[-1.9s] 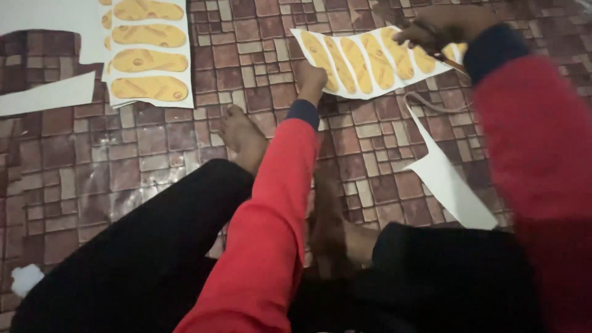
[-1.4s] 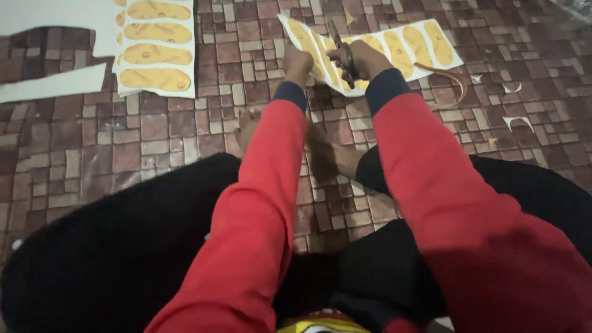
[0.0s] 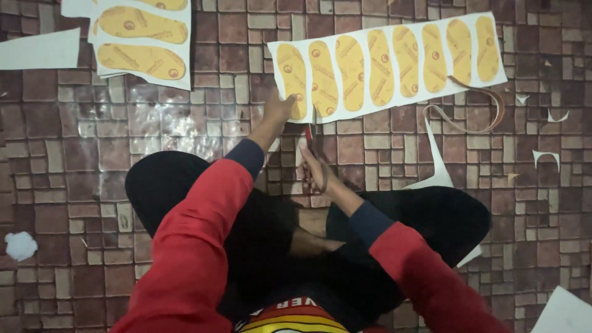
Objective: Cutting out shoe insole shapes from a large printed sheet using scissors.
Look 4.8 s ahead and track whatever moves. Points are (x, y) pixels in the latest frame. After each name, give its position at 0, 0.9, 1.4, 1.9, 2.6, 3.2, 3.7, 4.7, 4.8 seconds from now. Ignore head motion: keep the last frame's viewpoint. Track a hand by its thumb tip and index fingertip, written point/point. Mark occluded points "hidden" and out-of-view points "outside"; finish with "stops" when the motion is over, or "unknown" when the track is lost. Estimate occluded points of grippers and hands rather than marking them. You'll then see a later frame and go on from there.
metal scissors: (311, 148) (310, 133) (313, 134) (312, 137) (312, 135) (312, 135) (314, 136) (315, 132) (317, 132)
right hand: (300, 145)/(299, 167) (308, 123)/(299, 141) (304, 128)/(297, 146) (304, 131)/(297, 148) (305, 129)/(298, 148) (309, 129)/(296, 149) (302, 133)/(302, 155) (308, 125)/(306, 149) (309, 121)/(305, 146)

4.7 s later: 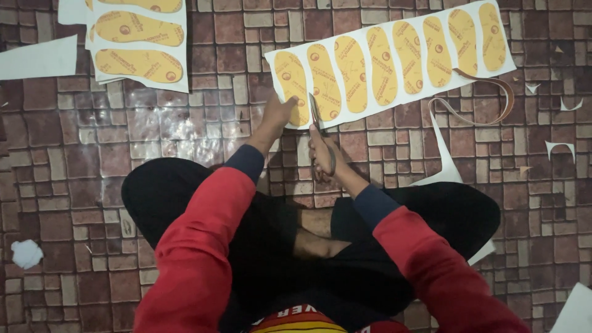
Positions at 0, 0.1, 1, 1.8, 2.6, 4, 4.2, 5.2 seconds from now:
metal scissors: (319, 131) (321, 131) (326, 109) (324, 98) (324, 96) (307, 143) (310, 131) (318, 124)
white sheet with a row of yellow insoles: (392, 63) (393, 63) (396, 66) (394, 71) (412, 67) (381, 64) (378, 63) (377, 69)
single yellow insole cutout: hidden hidden hidden hidden (285, 95) (242, 81) stops
left hand: (304, 94)/(289, 87) (305, 92)/(292, 89) (310, 99)/(300, 97) (305, 105)/(297, 102) (296, 99)/(284, 89) (294, 86)/(281, 83) (294, 90)/(280, 80) (296, 96)/(280, 86)
right hand: (312, 125)/(311, 150) (313, 120)/(310, 147) (314, 98)/(314, 125) (312, 85)/(321, 112) (313, 89)/(321, 110) (299, 134)/(289, 156) (307, 122)/(292, 147) (310, 121)/(310, 136)

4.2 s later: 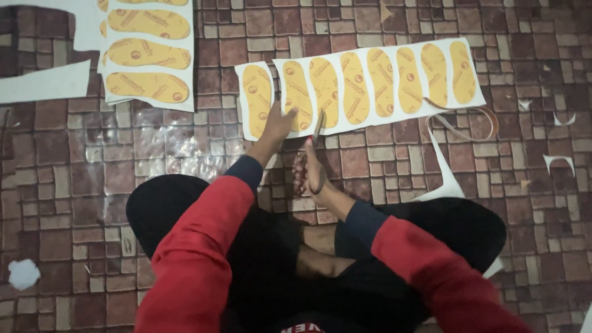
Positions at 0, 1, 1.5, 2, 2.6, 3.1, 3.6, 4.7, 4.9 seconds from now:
metal scissors: (314, 148) (322, 142) (327, 137) (326, 134) (324, 124) (325, 116) (329, 116) (307, 163) (313, 154)
white sheet with a row of yellow insoles: (379, 83) (378, 89) (376, 90) (376, 91) (380, 93) (387, 95) (406, 97) (372, 95) (372, 96)
single yellow insole cutout: hidden hidden hidden hidden hidden hidden (292, 112) (267, 97) (267, 97)
left hand: (298, 110)/(285, 101) (300, 115)/(285, 106) (296, 117)/(287, 112) (294, 121)/(287, 116) (293, 122)/(289, 119) (309, 128)/(302, 126) (303, 126)/(288, 107) (293, 109)/(287, 107) (299, 110)/(289, 111)
right hand: (312, 139)/(297, 164) (315, 139)/(314, 153) (316, 130)/(320, 152) (312, 128)/(319, 150) (314, 119)/(321, 144) (297, 102)/(307, 129) (318, 111)/(324, 135) (299, 158)/(297, 178) (300, 150)/(298, 162)

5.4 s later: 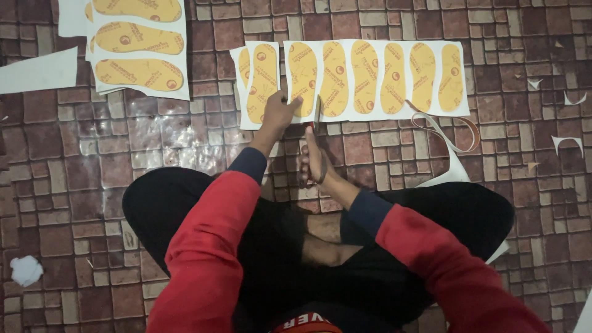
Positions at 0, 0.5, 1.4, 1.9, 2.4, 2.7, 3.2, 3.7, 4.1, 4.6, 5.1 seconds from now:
metal scissors: (314, 135) (318, 128) (325, 117) (330, 109) (336, 105) (339, 105) (347, 105) (343, 100) (302, 162) (315, 136) (315, 133)
white sheet with a row of yellow insoles: (376, 80) (378, 81) (376, 85) (379, 86) (386, 91) (405, 93) (405, 93) (371, 84) (354, 75) stops
single yellow insole cutout: hidden hidden hidden hidden hidden (314, 109) (264, 80) stops
left hand: (301, 99)/(291, 103) (306, 102)/(296, 99) (302, 111)/(293, 103) (304, 111)/(295, 102) (307, 117)/(299, 107) (299, 125)/(295, 123) (264, 97)/(246, 82) (323, 108)/(318, 111) (293, 94)/(280, 90) stops
right hand: (310, 131)/(304, 153) (314, 121)/(307, 147) (317, 107)/(313, 130) (328, 98)/(327, 123) (327, 92)/(335, 117) (325, 88)/(336, 116) (335, 124)/(353, 118) (316, 115)/(331, 112) (295, 151)/(290, 174) (313, 127)/(304, 152) (314, 124)/(309, 151)

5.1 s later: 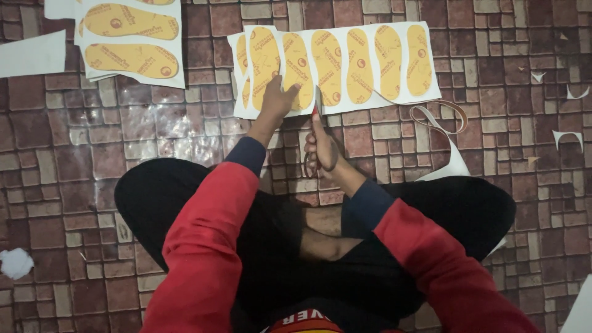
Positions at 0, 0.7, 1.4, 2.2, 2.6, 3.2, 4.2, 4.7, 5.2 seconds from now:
metal scissors: (316, 124) (325, 108) (328, 104) (331, 98) (347, 91) (350, 94) (307, 121) (311, 120) (313, 113)
white sheet with a row of yellow insoles: (359, 68) (360, 73) (364, 82) (370, 88) (395, 93) (373, 86) (332, 59) (333, 64) (339, 73)
single yellow insole cutout: hidden hidden hidden (309, 91) (290, 63) (237, 61) stops
left hand: (298, 84)/(280, 76) (301, 86)/(283, 79) (302, 99)/(292, 95) (310, 100)/(297, 86) (295, 87)/(278, 70) (326, 103)/(318, 108) (291, 74)/(280, 67) (296, 80)/(284, 73) (304, 83)/(290, 76)
right hand: (315, 115)/(309, 142) (317, 105)/(319, 130) (318, 93)/(317, 124) (316, 82)/(316, 113) (328, 93)/(334, 112) (321, 104)/(340, 105) (298, 117)/(300, 145) (305, 107)/(305, 136) (307, 104)/(306, 133)

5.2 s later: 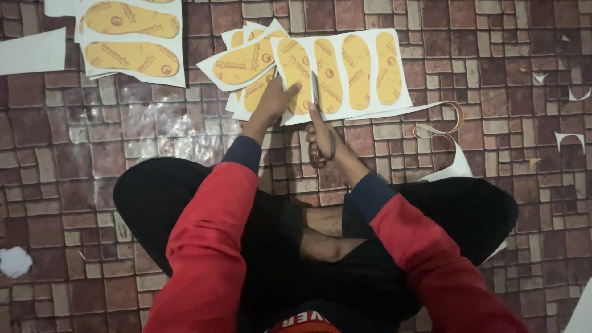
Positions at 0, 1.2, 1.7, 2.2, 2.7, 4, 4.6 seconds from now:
metal scissors: (316, 113) (326, 105) (335, 103) (344, 100) (341, 105) (335, 100) (319, 131)
white sheet with a row of yellow insoles: (342, 74) (348, 92) (359, 105) (374, 109) (374, 109) (362, 86) (327, 63)
single yellow insole cutout: hidden hidden (303, 99) (264, 56) (263, 64) stops
left hand: (307, 83)/(293, 77) (311, 94)/(297, 89) (310, 104)/(295, 93) (272, 71)/(249, 59) (316, 103)/(306, 101) (328, 99)/(304, 87) (296, 78)/(278, 74)
right hand: (311, 105)/(309, 133) (320, 94)/(320, 121) (328, 89)/(330, 118) (327, 116)/(344, 119) (325, 125)/(344, 117) (331, 126)/(340, 113) (310, 122)/(307, 147)

